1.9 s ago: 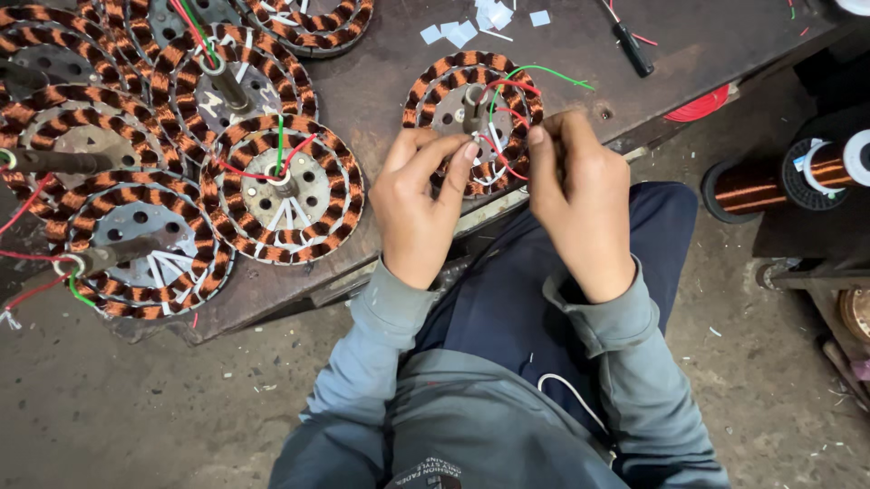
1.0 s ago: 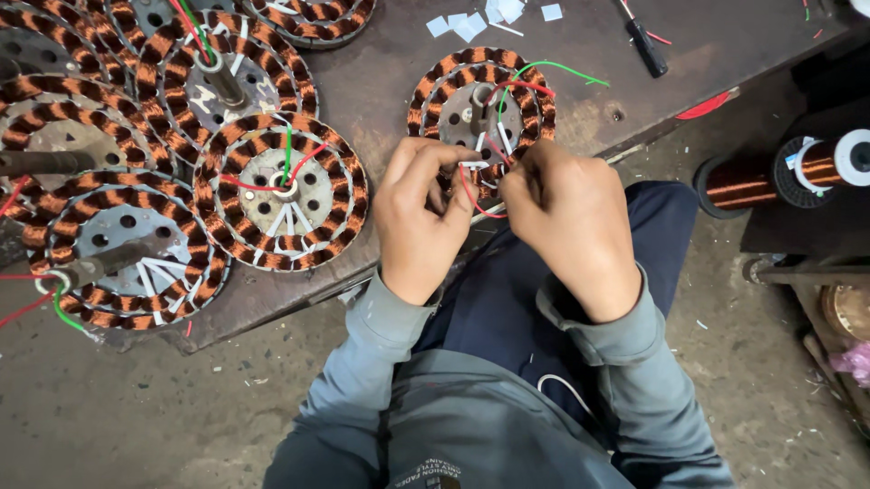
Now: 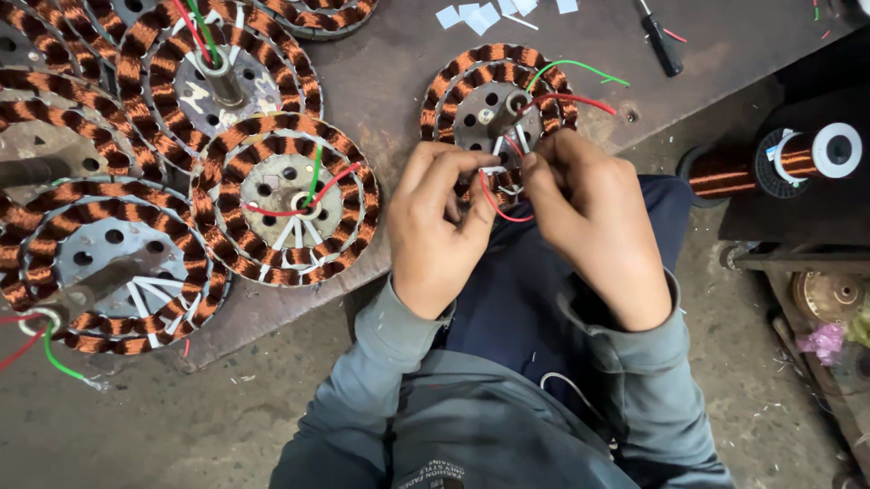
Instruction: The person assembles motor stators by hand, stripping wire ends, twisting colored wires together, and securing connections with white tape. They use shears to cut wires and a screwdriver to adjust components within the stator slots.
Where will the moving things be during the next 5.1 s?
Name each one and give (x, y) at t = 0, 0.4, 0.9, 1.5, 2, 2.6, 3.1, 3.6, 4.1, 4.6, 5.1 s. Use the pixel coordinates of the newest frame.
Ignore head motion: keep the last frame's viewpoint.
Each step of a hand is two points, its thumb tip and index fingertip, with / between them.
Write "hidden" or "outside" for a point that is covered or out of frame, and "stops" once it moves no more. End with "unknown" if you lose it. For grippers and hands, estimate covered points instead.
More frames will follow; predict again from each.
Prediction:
copper-wound stator with shaft and red and green leads: (498, 120) (498, 121) (499, 123) (504, 125) (507, 127) (506, 126) (506, 124) (505, 137) (502, 138) (503, 133) (510, 141)
left hand: (488, 180)/(487, 160) (488, 181)/(485, 162) (487, 182)/(484, 163) (487, 188)/(486, 169) (490, 194)/(487, 172) (485, 195)/(485, 169) (489, 194)/(485, 167) (497, 184)/(486, 162) (486, 185)/(469, 143) (506, 215)/(505, 187) (515, 222)/(499, 190)
right hand: (531, 164)/(544, 176) (514, 178)/(531, 168) (515, 170)/(532, 171) (517, 171)/(522, 164) (512, 161)/(521, 152) (517, 174)/(534, 156) (518, 155)/(527, 143) (569, 223)/(562, 177) (605, 195)/(616, 178) (561, 207)/(559, 180) (552, 198)/(492, 174)

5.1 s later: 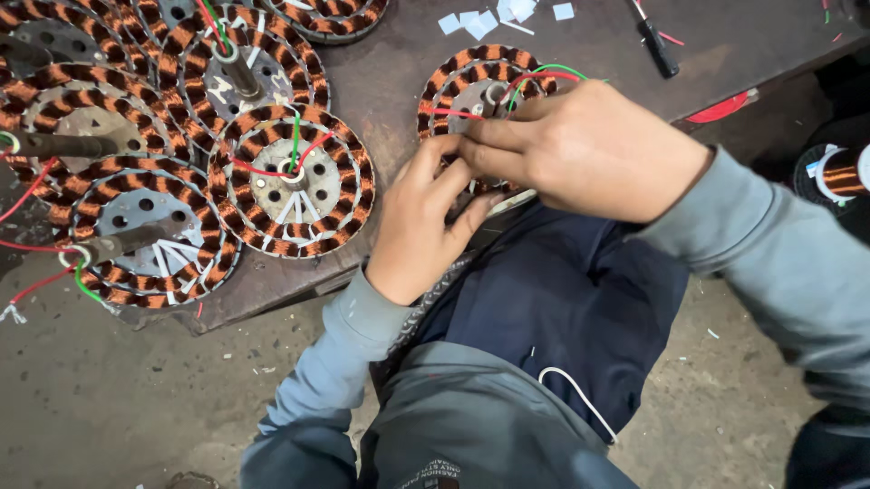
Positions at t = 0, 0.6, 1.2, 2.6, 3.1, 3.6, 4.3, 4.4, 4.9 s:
copper-wound stator with shaft and red and green leads: (488, 117) (489, 114) (478, 114) (456, 110) (465, 113) (464, 117) (454, 120) stops
left hand: (495, 198)/(480, 166) (479, 191)/(476, 168) (474, 183)/(469, 170) (443, 194)/(444, 168) (456, 193)/(451, 188) (451, 182)/(449, 172) (444, 182)/(450, 163) (443, 182)/(454, 164) (443, 209)/(448, 180)
right hand: (528, 173)/(468, 147) (529, 170)/(468, 162) (512, 191)/(486, 165) (478, 185)/(477, 163) (483, 193)/(487, 169) (482, 192)/(487, 173) (482, 193)/(477, 180) (481, 191)/(477, 180) (477, 183)/(474, 173)

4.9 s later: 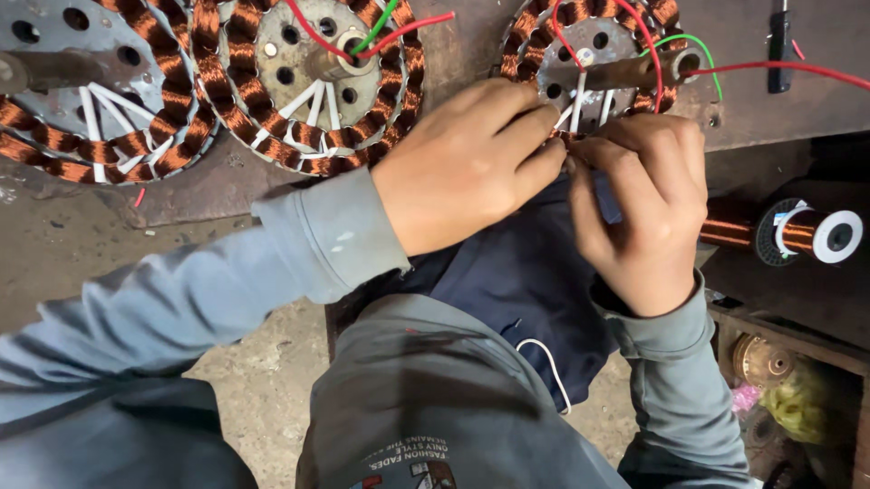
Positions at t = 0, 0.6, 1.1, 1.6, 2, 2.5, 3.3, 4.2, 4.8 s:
copper-wound stator with shaft and red and green leads: (591, 64) (594, 60) (593, 61) (584, 44) (587, 44) (594, 47) (592, 48) (605, 66) (619, 70)
left hand: (522, 176)/(545, 142) (523, 180)/(550, 140) (530, 173)/(559, 130) (530, 178)/(555, 129) (525, 169)/(557, 120) (528, 185)/(570, 132) (544, 179)/(558, 142) (549, 192)/(580, 138) (592, 147)/(606, 128)
right hand: (575, 159)/(586, 147) (581, 160)/(583, 135) (592, 154)/(588, 131) (588, 144)/(581, 114) (618, 166)/(578, 109) (601, 160)/(598, 128) (606, 154)/(600, 131) (617, 192)/(610, 154) (611, 182)/(638, 161)

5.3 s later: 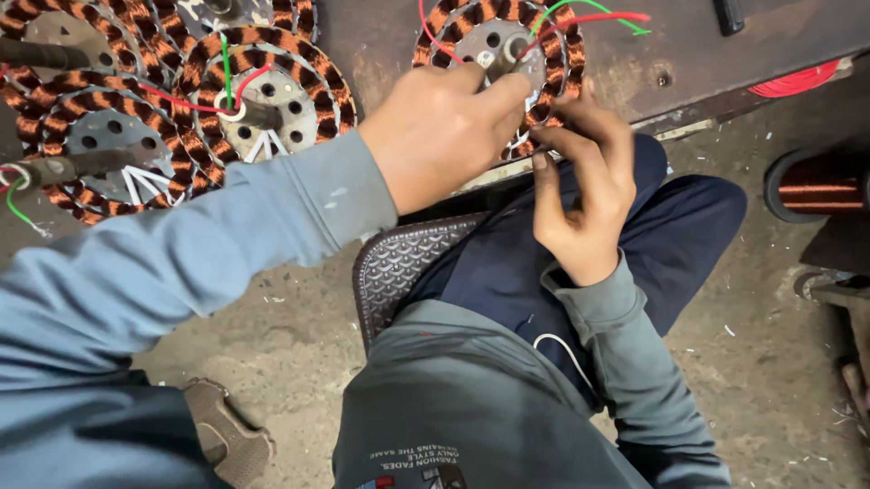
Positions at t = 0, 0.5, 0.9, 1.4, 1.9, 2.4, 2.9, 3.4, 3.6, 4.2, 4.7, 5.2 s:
copper-wound stator with shaft and red and green leads: (498, 68) (497, 61) (489, 51) (485, 55) (487, 56) (487, 53) (485, 50) (487, 49) (487, 51) (494, 49) stops
black-handled screwdriver: (729, 14) (713, 8) (796, 78) (658, 157) (658, 175) (638, 175) (662, 151) (643, 126) (640, 112) (638, 110) (627, 101) (629, 113)
left hand: (501, 131)/(502, 114) (496, 127)/(497, 112) (484, 120)/(497, 94) (479, 126)/(489, 99) (481, 129)/(493, 99) (481, 127)/(492, 94) (479, 123)/(495, 89) (478, 123)/(498, 86) (479, 123)/(499, 87) (481, 118)/(501, 88) stops
right hand: (544, 154)/(543, 130) (693, 36)/outside (775, 128)/(780, 105) (712, 159)/(702, 117) (688, 166)/(732, 121) (657, 168)/(627, 148) (667, 122)/(752, 105) (616, 93)/(675, 82) (616, 84)/(681, 59) (620, 66)/(680, 53) (613, 57)/(657, 48) (622, 67)/(657, 72)

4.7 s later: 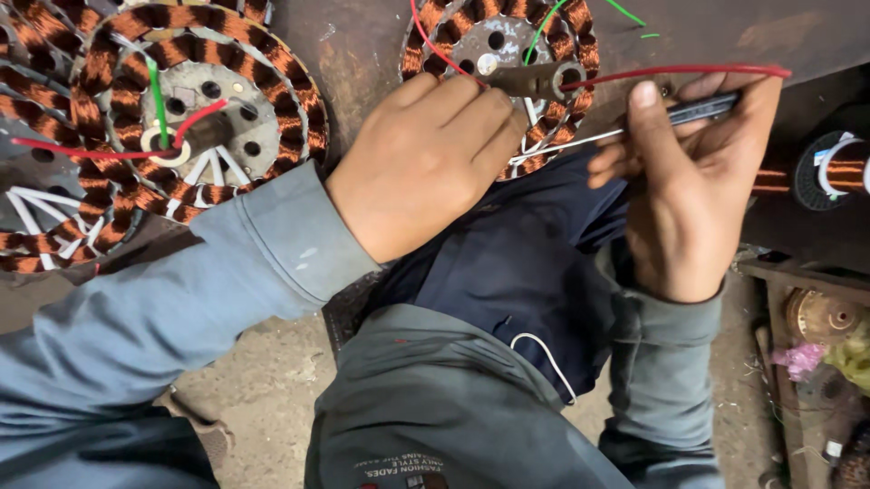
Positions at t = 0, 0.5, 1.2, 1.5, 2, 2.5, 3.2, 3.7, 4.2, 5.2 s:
copper-wound stator with shaft and red and green leads: (499, 75) (501, 71) (500, 70) (499, 68) (502, 75) (504, 81) (516, 80) (500, 48) (529, 61) (538, 66)
black-handled screwdriver: (644, 125) (645, 131) (643, 146) (675, 145) (663, 156) (691, 190) (761, 246) hidden outside (782, 11)
left hand: (483, 157)/(506, 119) (485, 155)/(507, 120) (487, 156)/(510, 114) (483, 156)/(511, 109) (483, 157)/(507, 122) (490, 158)/(520, 124) (503, 175)/(506, 164) (499, 167)/(507, 151) (500, 183)/(525, 149) (496, 213)/(532, 157)
right hand: (647, 93)/(701, 87) (655, 104)/(693, 111) (652, 115)/(680, 124) (678, 146)/(750, 154) (662, 123)/(711, 142) (644, 124)/(690, 137) (644, 126)/(688, 129) outside outside outside

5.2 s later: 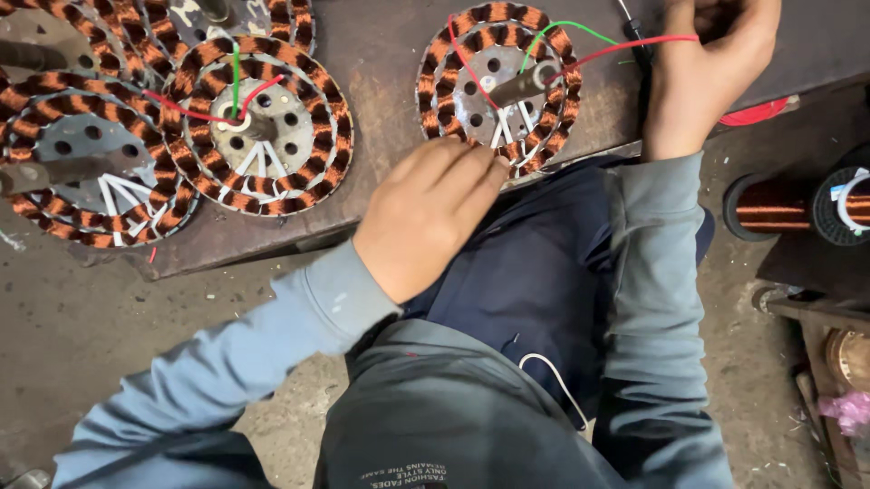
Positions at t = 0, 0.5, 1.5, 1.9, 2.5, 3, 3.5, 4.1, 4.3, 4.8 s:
left hand: (474, 208)/(500, 161) (478, 186)/(509, 143) (499, 175)/(488, 150) (485, 116)/(471, 99) (465, 65)/(443, 8) (507, 196)/(520, 183) (507, 163)/(499, 122) (499, 163)/(494, 140) (493, 166)/(491, 146) (472, 161)/(485, 140)
right hand: outside outside (552, 144)/(564, 140) (557, 151)/(571, 143) (544, 176)/(556, 160) (531, 160)/(544, 150) (587, 140)/(596, 146) (568, 151)/(580, 163) (559, 153)/(573, 165) (553, 151)/(565, 160)

